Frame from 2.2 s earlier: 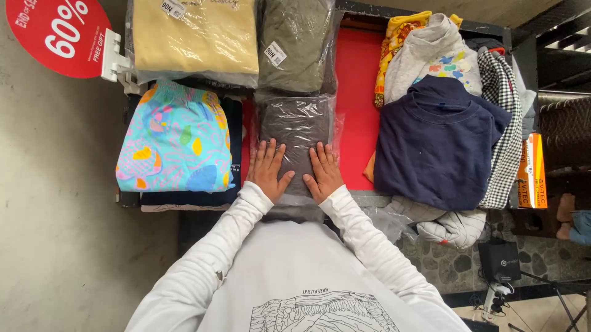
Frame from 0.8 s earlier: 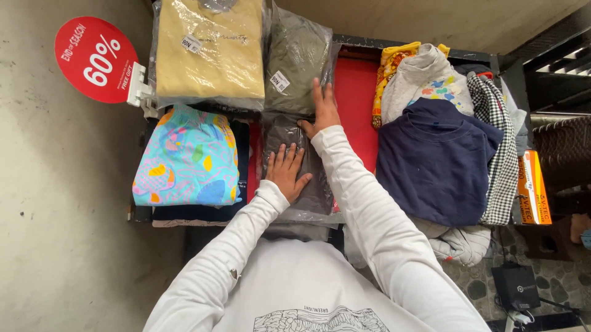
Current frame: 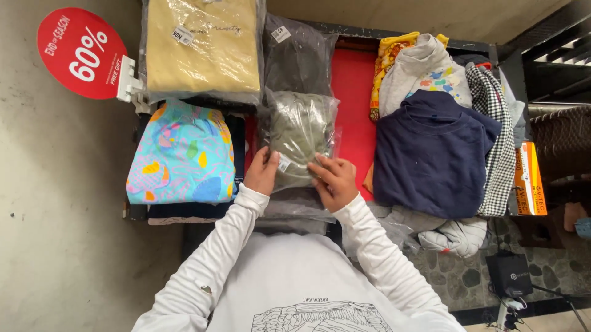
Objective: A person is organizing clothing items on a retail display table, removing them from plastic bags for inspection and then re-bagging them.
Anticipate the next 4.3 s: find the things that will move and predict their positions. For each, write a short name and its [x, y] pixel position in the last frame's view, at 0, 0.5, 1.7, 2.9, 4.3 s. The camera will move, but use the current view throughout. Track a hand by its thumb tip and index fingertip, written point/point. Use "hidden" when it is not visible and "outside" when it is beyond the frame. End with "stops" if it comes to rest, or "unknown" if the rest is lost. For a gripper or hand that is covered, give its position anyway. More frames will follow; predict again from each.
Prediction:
olive green and black garment: [300, 134] [298, 141] [298, 145] [299, 160] [292, 156]
clear plastic bag with size label: [300, 136] [298, 141] [298, 145] [299, 160] [292, 156]
left hand: [278, 153]/[269, 147] [303, 154]/[299, 127] [300, 138]/[293, 113] [292, 145]/[283, 121] [298, 160]/[294, 135]
right hand: [313, 180]/[309, 165] [314, 156]/[317, 133] [309, 140]/[327, 114] [333, 139]/[336, 122] [297, 161]/[304, 135]

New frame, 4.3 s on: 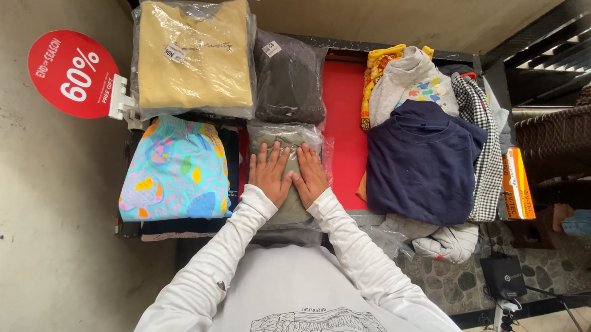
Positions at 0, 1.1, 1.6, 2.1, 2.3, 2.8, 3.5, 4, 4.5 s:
olive green and black garment: [286, 171] [285, 173] [288, 174] [286, 174] [286, 173] [285, 173] [291, 147] [299, 142] [296, 162]
clear plastic bag with size label: [286, 171] [287, 173] [288, 174] [286, 174] [286, 173] [285, 173] [291, 154] [301, 164] [297, 182]
left hand: [292, 174]/[288, 149] [293, 189]/[280, 160] [297, 167]/[281, 140] [295, 168]/[282, 142] [286, 182]/[266, 154] [280, 172]/[256, 160] [268, 174]/[235, 158] [265, 162]/[249, 153] [259, 193]/[250, 185]
right hand: [292, 175]/[298, 150] [288, 201]/[297, 169] [305, 159]/[317, 138] [302, 163]/[310, 141] [321, 173]/[330, 152] [307, 175]/[312, 160] [329, 194]/[346, 173] [346, 160]/[354, 143] [347, 181]/[356, 171]

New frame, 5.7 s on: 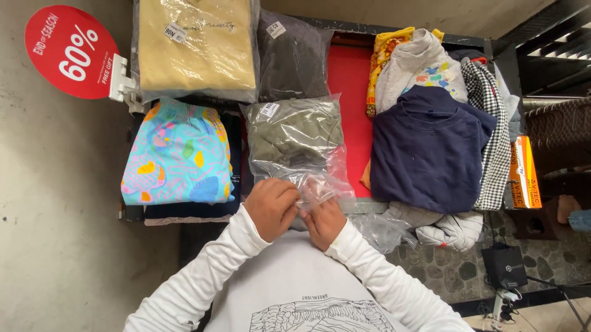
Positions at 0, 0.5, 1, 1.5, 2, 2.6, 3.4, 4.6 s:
olive green and black garment: [294, 134] [297, 127] [299, 142] [289, 157] [290, 195] [374, 153] [290, 159] [289, 146]
clear plastic bag with size label: [297, 152] [294, 158] [303, 149] [293, 162] [294, 159] [276, 153] [251, 209] [251, 209]
left hand: [298, 204]/[297, 199] [263, 107]/[241, 96] [274, 112]/[268, 107] [263, 90]/[267, 85] [260, 88]/[267, 80] [285, 120]/[283, 89] [287, 176]/[251, 130] [240, 129]/[244, 125]
right hand: [304, 212]/[303, 187] [296, 173]/[282, 161] [289, 145]/[287, 133] [302, 174]/[293, 159] [307, 211]/[293, 201] [350, 173]/[345, 148] [328, 148]/[324, 139] [359, 136]/[364, 129]

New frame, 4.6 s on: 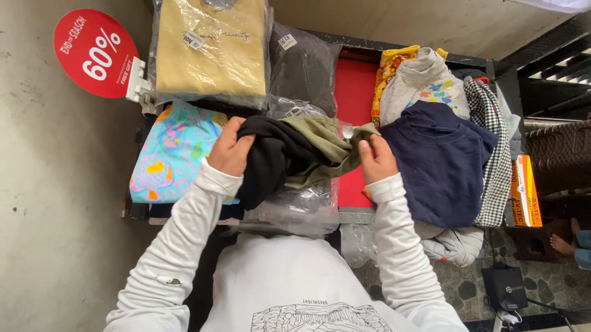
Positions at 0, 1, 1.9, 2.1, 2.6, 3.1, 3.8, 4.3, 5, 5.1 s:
olive green and black garment: [295, 150] [320, 145] [290, 169] [290, 156] [302, 152] [293, 133] stops
clear plastic bag with size label: [295, 192] [295, 192] [295, 192] [295, 192] [295, 192] [295, 192] [295, 192] [297, 189] [313, 201] [307, 201]
left hand: [250, 131]/[254, 128] [253, 110]/[230, 90] [256, 154]/[271, 136] [258, 140]/[242, 135] [234, 109]/[219, 87] [281, 145]/[270, 132] [281, 183]/[281, 165] [288, 228]/[295, 198] [298, 205]/[284, 197] [283, 183]/[290, 200]
right hand: [363, 144]/[369, 139] [432, 141]/[425, 96] [299, 134]/[299, 117] [334, 124]/[350, 126] [389, 112]/[380, 112] [335, 139]/[350, 124] [332, 175]/[336, 167] [304, 214]/[302, 193] [331, 195]/[323, 193] [333, 195]/[320, 195]

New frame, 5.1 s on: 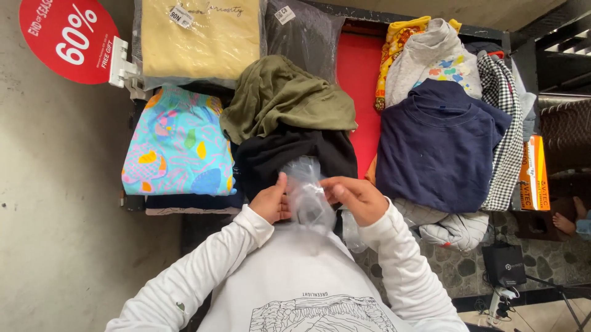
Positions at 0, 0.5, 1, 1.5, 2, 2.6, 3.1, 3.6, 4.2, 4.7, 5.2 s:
olive green and black garment: [292, 127] [292, 127] [292, 127] [292, 127] [294, 127] [299, 128] [319, 105] stops
clear plastic bag with size label: [307, 194] [332, 228] [229, 53] [213, 35] [211, 46] stops
dark brown fuzzy garment: hidden hidden [296, 186] [296, 186] [294, 191] [316, 187] [313, 135] [302, 138] [305, 136] [308, 144] [339, 169]
clear plastic bag: hidden hidden [297, 188] [297, 188] [293, 193] [325, 189] [313, 145] [304, 150] [310, 157] [307, 155] [359, 177]
left hand: [283, 174]/[290, 190] [287, 263]/[291, 251] [174, 72]/[170, 27] [213, 47]/[197, 17] [301, 173]/[301, 149] [287, 155]/[287, 143] [297, 186]/[279, 159] [297, 216]/[279, 166] [283, 165]/[283, 166] [329, 241]/[325, 237] [293, 155]/[291, 121]
right hand: [334, 188]/[322, 187] [388, 217]/[394, 199] [305, 63]/[320, 20] [269, 55]/[292, 25] [300, 197]/[292, 184] [397, 173]/[379, 167] [371, 147]/[367, 141] [304, 211]/[314, 185] [322, 237]/[319, 227] [295, 179]/[284, 147] [343, 171]/[336, 146]

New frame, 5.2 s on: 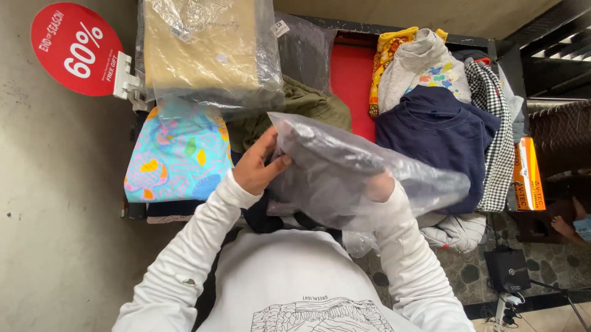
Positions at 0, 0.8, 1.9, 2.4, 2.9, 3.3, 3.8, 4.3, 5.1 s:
dark brown fuzzy garment: [337, 171] [314, 165] [462, 141] [298, 152] [301, 152] [310, 148] [309, 140] [310, 169] [316, 146]
clear plastic bag: [356, 175] [319, 167] [324, 173] [314, 183] stops
left hand: [293, 158]/[291, 125] [297, 144]/[297, 125] [289, 148]/[276, 123] [270, 160]/[268, 148] [316, 206]/[289, 165] [291, 176]/[290, 162] [241, 100]/[219, 80] [314, 132]/[303, 137] [70, 27]/[94, 32]
right hand: [341, 173]/[334, 150] [329, 159]/[346, 148] [466, 182]/[529, 164] [305, 186]/[295, 168] [349, 140]/[340, 142] [367, 155]/[356, 152] [388, 119]/[375, 117] [306, 166]/[321, 133] [513, 103]/[527, 81]

